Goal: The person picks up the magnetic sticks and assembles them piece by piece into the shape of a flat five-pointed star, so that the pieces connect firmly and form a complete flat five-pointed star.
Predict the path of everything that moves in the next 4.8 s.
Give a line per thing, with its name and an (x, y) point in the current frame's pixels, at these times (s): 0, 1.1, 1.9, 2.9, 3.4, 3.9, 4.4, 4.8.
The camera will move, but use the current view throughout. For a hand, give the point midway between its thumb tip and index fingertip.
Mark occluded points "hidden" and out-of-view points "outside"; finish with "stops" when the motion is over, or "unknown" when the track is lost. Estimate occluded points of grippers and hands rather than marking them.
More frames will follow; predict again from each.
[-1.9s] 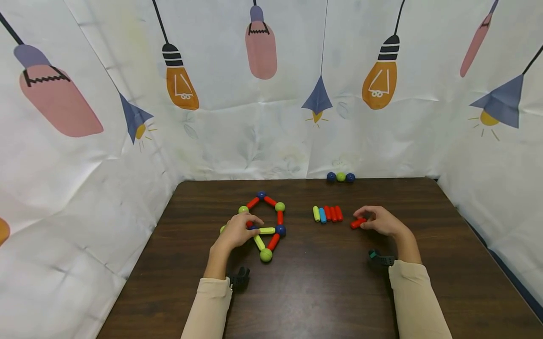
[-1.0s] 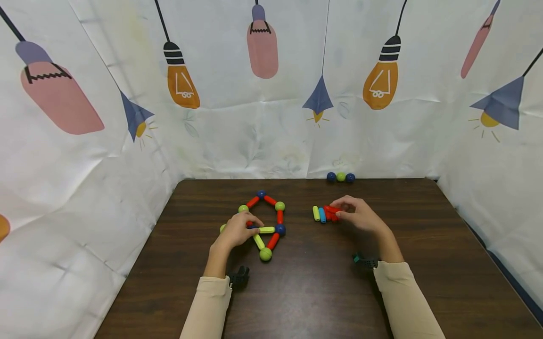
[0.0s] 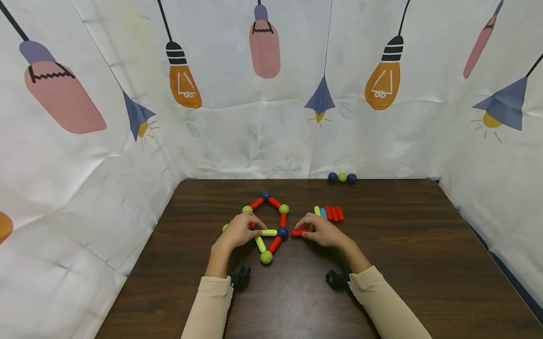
red magnetic stick: (299, 234) (296, 232) (296, 233) (285, 233) stops
red magnetic stick: (340, 214) (340, 214) (340, 214) (340, 214) (340, 214) (340, 213) (348, 216) (355, 218)
right hand: (291, 235) (292, 232) (291, 233) (335, 206) (333, 211) (333, 213) (340, 217) (351, 220)

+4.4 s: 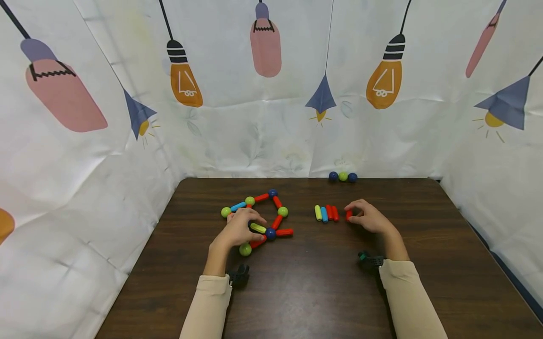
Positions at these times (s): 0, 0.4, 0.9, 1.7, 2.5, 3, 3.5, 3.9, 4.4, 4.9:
red magnetic stick: (349, 215) (356, 218) (355, 222) (337, 221) (300, 217) (294, 218) stops
right hand: (340, 216) (352, 219) (351, 225) (332, 224) (292, 221) (286, 220) stops

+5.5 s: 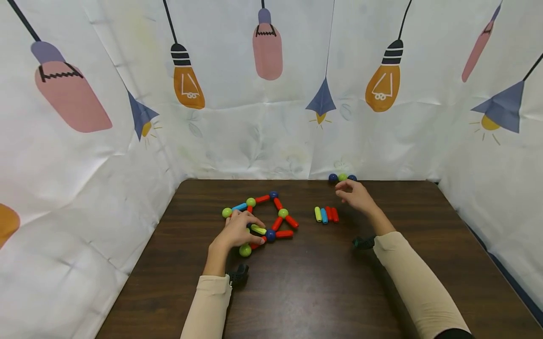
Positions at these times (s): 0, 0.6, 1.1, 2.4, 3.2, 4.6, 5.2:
dark blue magnetic ball: (352, 178) (352, 180) (352, 179) (350, 199) (315, 226) (298, 234) (282, 248)
left hand: (256, 237) (256, 237) (256, 237) (256, 237) (256, 237) (256, 236) (249, 228)
right hand: (329, 191) (345, 180) (344, 178) (342, 201) (305, 229) (291, 236) (279, 250)

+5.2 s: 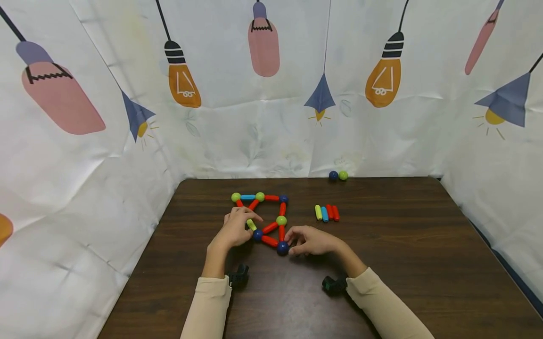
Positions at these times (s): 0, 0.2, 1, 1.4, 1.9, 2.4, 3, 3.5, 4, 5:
red magnetic stick: (335, 214) (335, 214) (335, 214) (336, 212) (340, 214) (344, 218) (346, 223) (347, 222) (344, 211) (293, 224)
dark blue magnetic ball: (283, 248) (279, 253) (271, 254) stops
right hand: (279, 250) (279, 250) (330, 204) (328, 210) (331, 212) (337, 219) (340, 225) (339, 222) (334, 213) (283, 225)

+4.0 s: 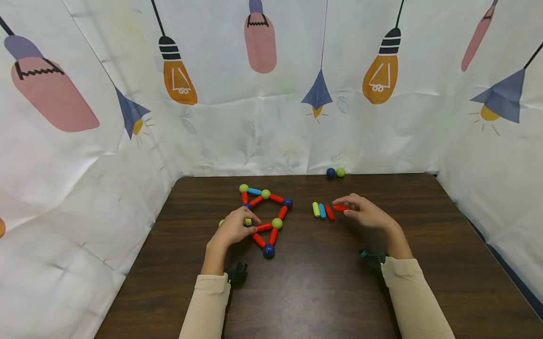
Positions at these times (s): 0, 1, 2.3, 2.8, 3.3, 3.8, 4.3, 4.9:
red magnetic stick: (341, 208) (290, 221) stops
red magnetic stick: (329, 213) (329, 213) (332, 212) (339, 213) (327, 202) (306, 205) (298, 205) (297, 205)
right hand: (332, 209) (281, 223) (323, 209) (330, 214) (319, 203) (297, 206) (289, 206) (290, 205)

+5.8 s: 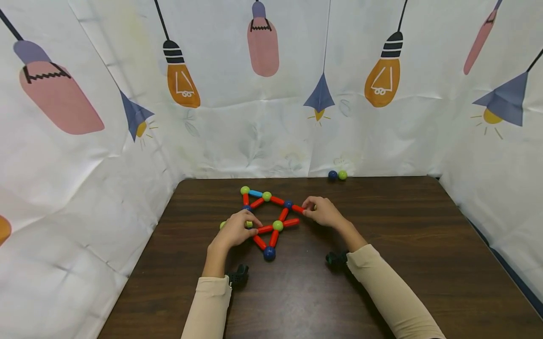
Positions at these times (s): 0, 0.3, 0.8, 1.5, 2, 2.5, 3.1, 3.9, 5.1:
lime green magnetic ball: (343, 174) (343, 174) (343, 174) (342, 175) (344, 179) (350, 189) (341, 196) (306, 218) (298, 229)
right hand: (295, 212) (293, 214) (307, 200) (335, 174) (334, 180) (340, 192) (330, 198) (295, 220) (292, 231)

